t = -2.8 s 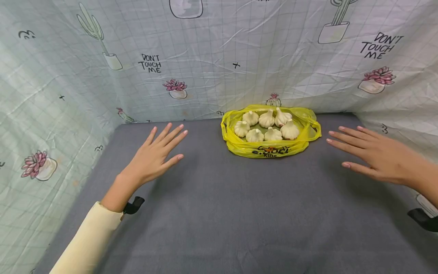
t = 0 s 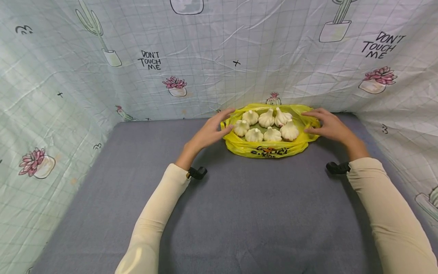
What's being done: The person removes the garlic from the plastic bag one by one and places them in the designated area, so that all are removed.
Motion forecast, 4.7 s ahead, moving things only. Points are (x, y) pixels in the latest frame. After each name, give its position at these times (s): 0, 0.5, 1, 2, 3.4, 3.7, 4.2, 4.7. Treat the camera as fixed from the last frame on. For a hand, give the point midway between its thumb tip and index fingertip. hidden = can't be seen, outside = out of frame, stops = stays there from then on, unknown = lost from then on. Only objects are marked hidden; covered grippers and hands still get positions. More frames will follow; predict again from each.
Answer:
white garlic bulb: (241, 129) (241, 129) (241, 129) (241, 129) (242, 130) (241, 129) (238, 125) (232, 123)
left hand: (234, 117) (235, 119) (237, 119) (239, 122) (245, 124) (244, 121) (241, 117) (234, 115)

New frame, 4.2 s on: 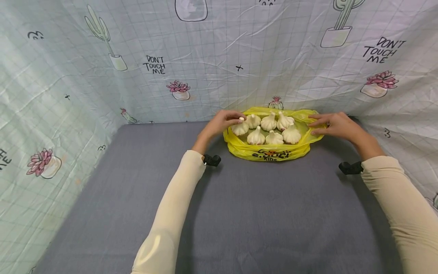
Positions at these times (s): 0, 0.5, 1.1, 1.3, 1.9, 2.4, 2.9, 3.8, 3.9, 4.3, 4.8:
white garlic bulb: (240, 128) (234, 125) (223, 126) (218, 126) (209, 127) (204, 128) (197, 128) (178, 127) (176, 126) (165, 124) (163, 122)
left hand: (243, 120) (236, 118) (224, 117) (220, 118) (211, 120) (205, 120) (197, 120) (177, 119) (175, 118) (165, 116) (161, 114)

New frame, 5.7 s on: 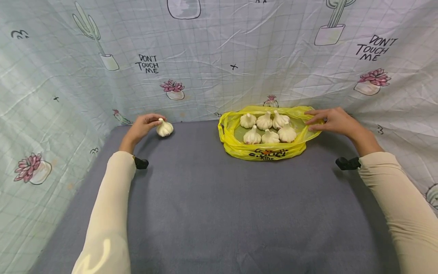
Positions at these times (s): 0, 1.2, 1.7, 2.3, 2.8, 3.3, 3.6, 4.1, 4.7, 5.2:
left hand: (162, 120) (173, 113) (202, 119) (223, 131) (237, 135) (248, 128) (252, 127) (256, 128) stops

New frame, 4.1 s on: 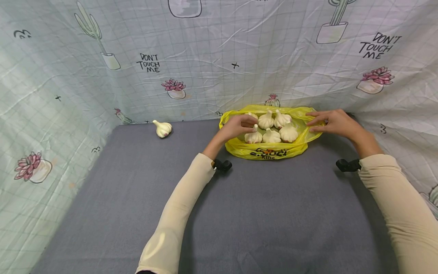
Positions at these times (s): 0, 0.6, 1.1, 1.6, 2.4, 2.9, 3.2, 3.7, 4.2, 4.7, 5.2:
white garlic bulb: (253, 136) (253, 137) (252, 137) (244, 135) (226, 133) (217, 134) (213, 135) (205, 135) (197, 133) (187, 131) (181, 129)
left hand: (257, 127) (258, 129) (257, 129) (249, 127) (230, 125) (220, 127) (215, 127) (207, 128) (197, 126) (185, 127) (178, 121)

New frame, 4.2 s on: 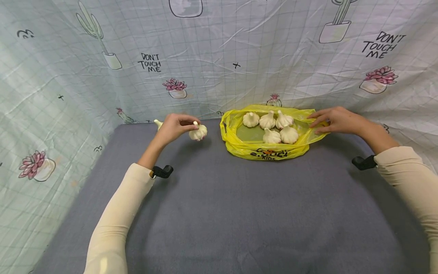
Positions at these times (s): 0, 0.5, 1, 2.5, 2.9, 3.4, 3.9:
white garlic bulb: (198, 132) (189, 131) (183, 129) (180, 126) stops
left hand: (198, 125) (186, 127) (179, 121) (176, 119) (176, 119) (176, 119) (176, 116)

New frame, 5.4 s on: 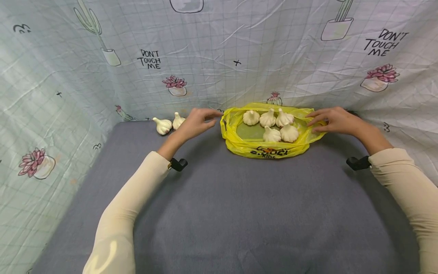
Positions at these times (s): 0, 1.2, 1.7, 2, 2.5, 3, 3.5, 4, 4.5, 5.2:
white garlic bulb: (251, 117) (251, 117) (251, 117) (251, 117) (251, 117) (251, 119) (248, 116) (245, 117) (243, 118) (238, 119)
left hand: (219, 117) (238, 109) (238, 109) (239, 110) (249, 109) (253, 112) (249, 108) (249, 107) (248, 109) (242, 111)

